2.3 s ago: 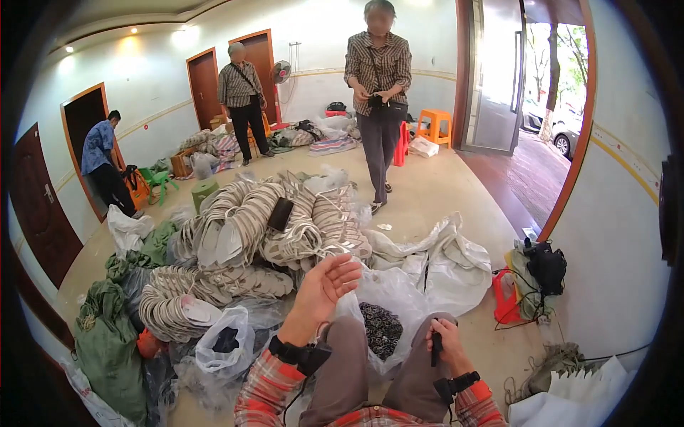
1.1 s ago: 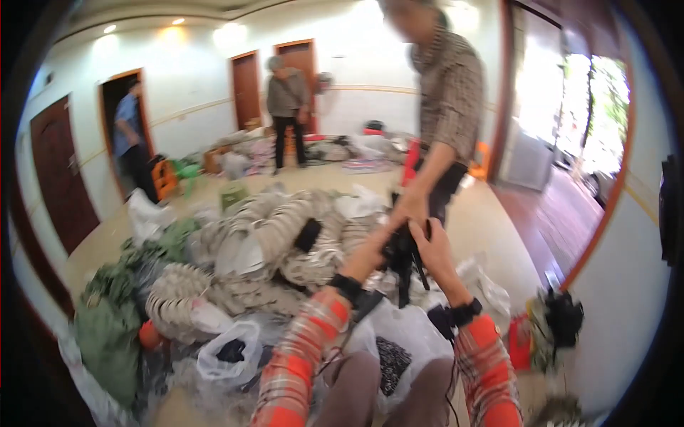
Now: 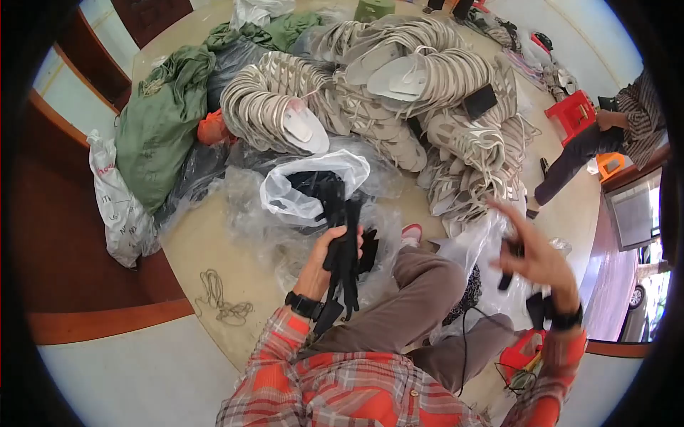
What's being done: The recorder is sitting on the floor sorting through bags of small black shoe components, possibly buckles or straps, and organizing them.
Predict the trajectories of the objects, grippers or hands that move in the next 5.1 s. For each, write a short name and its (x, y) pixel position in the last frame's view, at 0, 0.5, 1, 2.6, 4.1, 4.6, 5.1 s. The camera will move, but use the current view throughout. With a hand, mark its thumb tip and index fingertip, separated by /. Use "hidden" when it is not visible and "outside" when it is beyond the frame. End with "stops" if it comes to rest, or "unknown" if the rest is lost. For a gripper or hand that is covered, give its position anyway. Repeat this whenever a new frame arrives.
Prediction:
bundle of black straps: (343, 248) (316, 190) (314, 196) (306, 189) stops
single black strap with buckle: (510, 264) (501, 298) (366, 168) (573, 395) (441, 369) (445, 355) (448, 341)
left hand: (341, 225)/(356, 227) (308, 178)/(313, 179) (304, 187)/(311, 187) (380, 228)/(370, 219) (439, 373)/(440, 378) (433, 357)/(440, 349) (440, 346)/(442, 345)
right hand: (496, 263)/(495, 200) (488, 289)/(486, 264) (352, 176)/(358, 174) (579, 374)/(575, 370) (446, 368)/(449, 362) (433, 357)/(438, 349) (448, 342)/(449, 346)

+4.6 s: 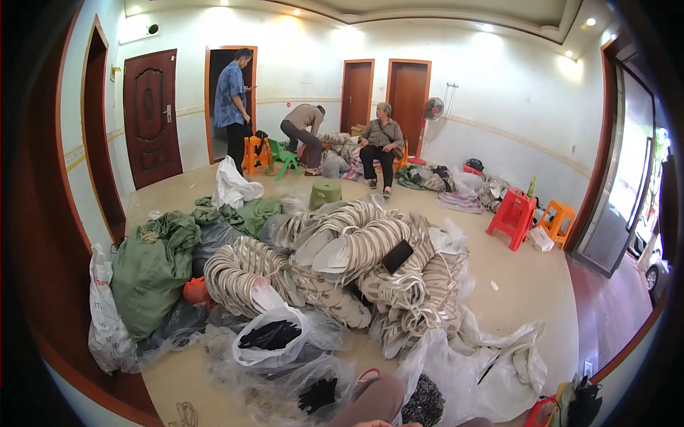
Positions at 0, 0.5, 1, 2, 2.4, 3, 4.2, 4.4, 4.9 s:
single black strap with buckle: outside (400, 423) outside (382, 426) outside outside outside outside outside
right hand: outside (400, 423)/outside outside (394, 424)/(394, 418) outside/(397, 425) outside (402, 425)/(401, 425) outside (400, 426)/(400, 424)

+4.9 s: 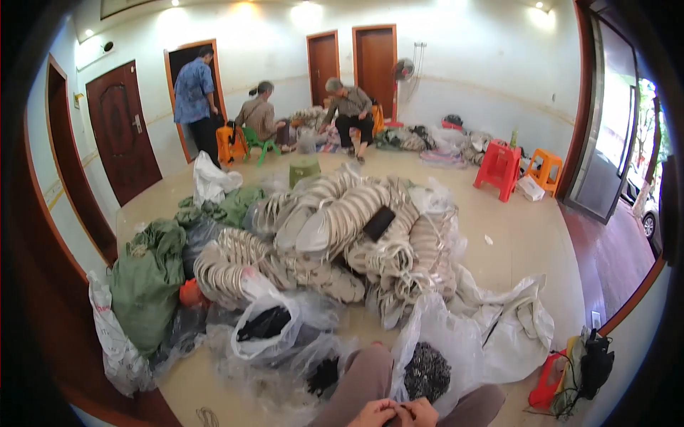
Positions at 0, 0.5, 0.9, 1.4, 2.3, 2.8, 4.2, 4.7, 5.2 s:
single black strap with buckle: (400, 412) (402, 419) (396, 420) (397, 420) (399, 420) outside (409, 416) (404, 420) (400, 421)
left hand: (395, 410)/(398, 413) (397, 419)/(404, 424) (396, 424)/(399, 424) (393, 425)/outside (396, 423)/(401, 424) (396, 426)/(406, 424) (384, 401)/(385, 372) stops
right hand: (402, 408)/(401, 406) (402, 414)/(405, 414) (396, 413)/(406, 415) (393, 418)/(395, 417) (398, 418)/(400, 414) (398, 419)/(405, 420) (421, 401)/(426, 404) (416, 404)/(421, 407) (412, 407)/(417, 407)

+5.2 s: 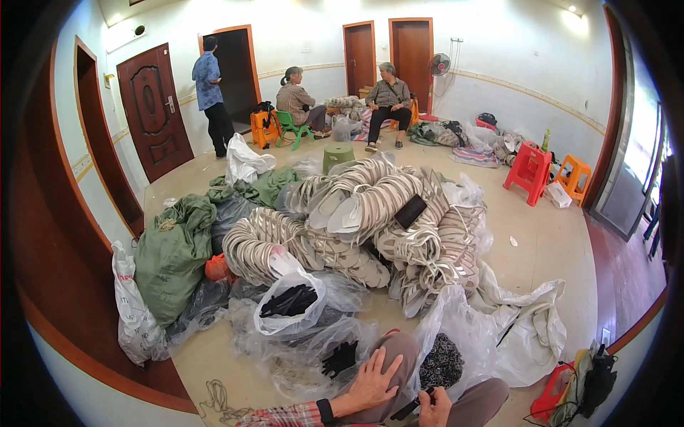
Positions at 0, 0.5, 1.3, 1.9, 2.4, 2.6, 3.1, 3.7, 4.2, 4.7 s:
single black strap with buckle: (411, 407) (409, 409) (407, 412) (413, 411) hidden hidden hidden hidden (401, 413) outside
left hand: (397, 386)/(401, 356) (395, 386)/(400, 356) (395, 387)/(400, 357) (402, 386)/(407, 356) (390, 384)/(392, 353) (390, 382)/(391, 351) (388, 384)/(391, 353) (385, 384)/(388, 354) (375, 371)/(383, 342) (369, 328)/(371, 322)
right hand: (425, 393)/(429, 394) (422, 394)/(428, 399) (421, 396)/(426, 401) (423, 396)/(427, 399) (406, 393)/(409, 391) (403, 389)/(405, 389) (402, 393)/(407, 390) (400, 396)/(405, 394) (404, 404)/(410, 401) outside

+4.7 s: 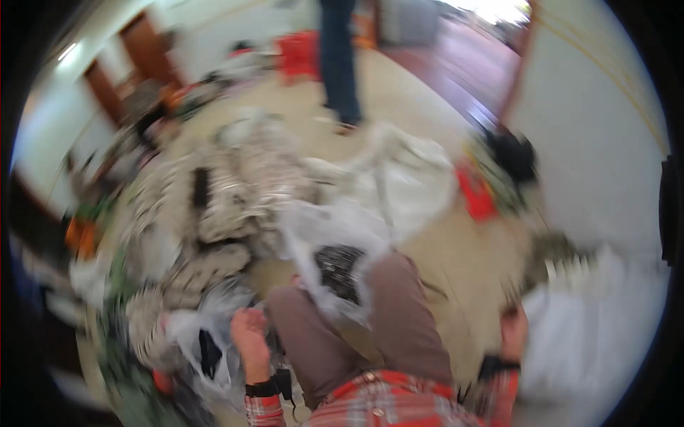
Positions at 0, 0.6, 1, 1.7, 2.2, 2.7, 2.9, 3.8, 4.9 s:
single black strap with buckle: (510, 299) (390, 323) hidden hidden hidden hidden hidden hidden hidden
left hand: (245, 321)/(242, 313) (316, 352)/(275, 344) (317, 352)/(281, 339) (320, 347)/(278, 340) (322, 361)/(285, 342) (326, 354)/(282, 342) unknown
right hand: (504, 299)/(502, 301) (374, 307)/(380, 313) (379, 306)/(379, 306) (376, 307)/(378, 308) (407, 279)/(402, 281) (381, 305)/(381, 307) (383, 303)/(382, 304) (387, 285)/(390, 288) (382, 304)/(384, 306)

